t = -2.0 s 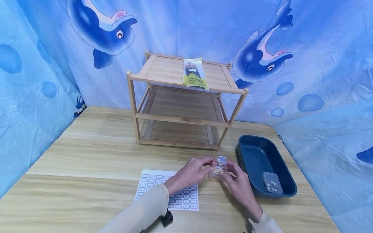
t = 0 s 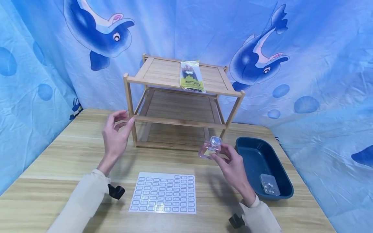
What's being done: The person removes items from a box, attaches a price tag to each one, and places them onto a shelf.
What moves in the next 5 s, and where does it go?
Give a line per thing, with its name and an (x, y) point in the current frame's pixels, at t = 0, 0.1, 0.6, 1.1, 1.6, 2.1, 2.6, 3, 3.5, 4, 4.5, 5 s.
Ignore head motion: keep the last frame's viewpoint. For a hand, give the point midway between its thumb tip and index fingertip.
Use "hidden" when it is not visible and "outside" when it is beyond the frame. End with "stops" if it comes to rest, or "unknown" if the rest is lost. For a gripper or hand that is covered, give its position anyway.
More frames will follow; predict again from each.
small glass perfume bottle: (210, 148) (210, 148) (208, 146) (206, 143) (204, 135) (201, 127) (195, 121) (191, 117) (188, 113) (186, 111) (185, 107) (184, 106)
right hand: (211, 152) (211, 151) (210, 150) (207, 146) (204, 137) (202, 130) (195, 123) (191, 119) (188, 114) (186, 111) (184, 109) (184, 107)

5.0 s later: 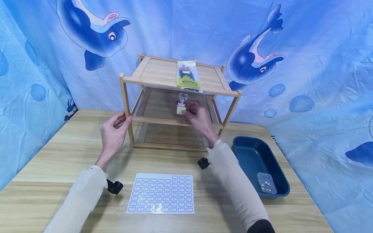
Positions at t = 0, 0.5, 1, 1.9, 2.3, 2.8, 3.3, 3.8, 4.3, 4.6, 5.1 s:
left hand: (124, 114) (124, 114) (124, 114) (124, 115) (124, 114) (123, 113) (119, 114) (142, 130) (161, 142) (169, 148) (181, 155)
right hand: (181, 107) (181, 106) (181, 106) (181, 106) (186, 105) (194, 112) (204, 123) (215, 134) (228, 142) (235, 147) (247, 153)

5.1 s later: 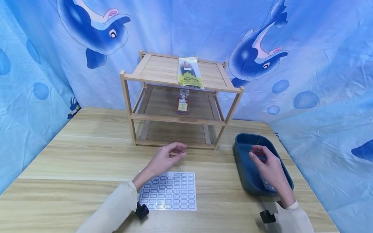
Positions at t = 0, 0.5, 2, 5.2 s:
left hand: (182, 153) (192, 157) (222, 174) (247, 182)
right hand: (250, 151) (256, 155) (269, 166) (266, 183)

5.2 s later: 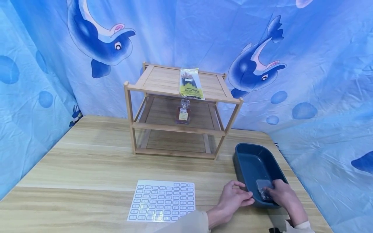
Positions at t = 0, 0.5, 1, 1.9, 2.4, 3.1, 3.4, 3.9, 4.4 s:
small clear plastic box of beads: (266, 190) (265, 189) (264, 189) (262, 188) (261, 185) (262, 180) (262, 176) (257, 173) (251, 173)

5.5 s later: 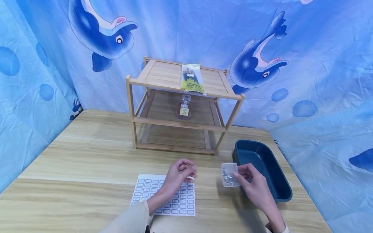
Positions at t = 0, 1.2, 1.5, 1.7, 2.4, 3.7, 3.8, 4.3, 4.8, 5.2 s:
small clear plastic box of beads: (230, 175) (216, 187) (216, 188) (215, 188) (215, 188) hidden hidden hidden hidden hidden
left hand: (192, 167) (155, 158) (151, 158) (147, 159) (140, 163) (140, 176) stops
right hand: (233, 173) (218, 185) (218, 186) (218, 187) (213, 179) (187, 183) (187, 183) (187, 183) (187, 182) (186, 180)

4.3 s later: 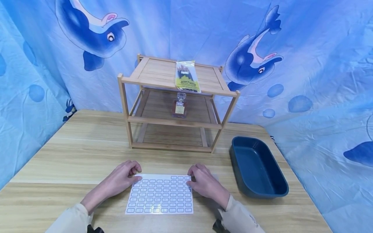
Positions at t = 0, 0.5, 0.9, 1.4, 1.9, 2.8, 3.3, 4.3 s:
white sheet of price tag stickers: (161, 194) (160, 194) (159, 193) (159, 189) (160, 186) stops
left hand: (136, 178) (135, 178) (135, 175) (134, 172) (135, 169) (155, 165) (162, 168) (162, 169)
right hand: (184, 182) (184, 181) (183, 178) (184, 175) (185, 173) (182, 172) (182, 172) (178, 170)

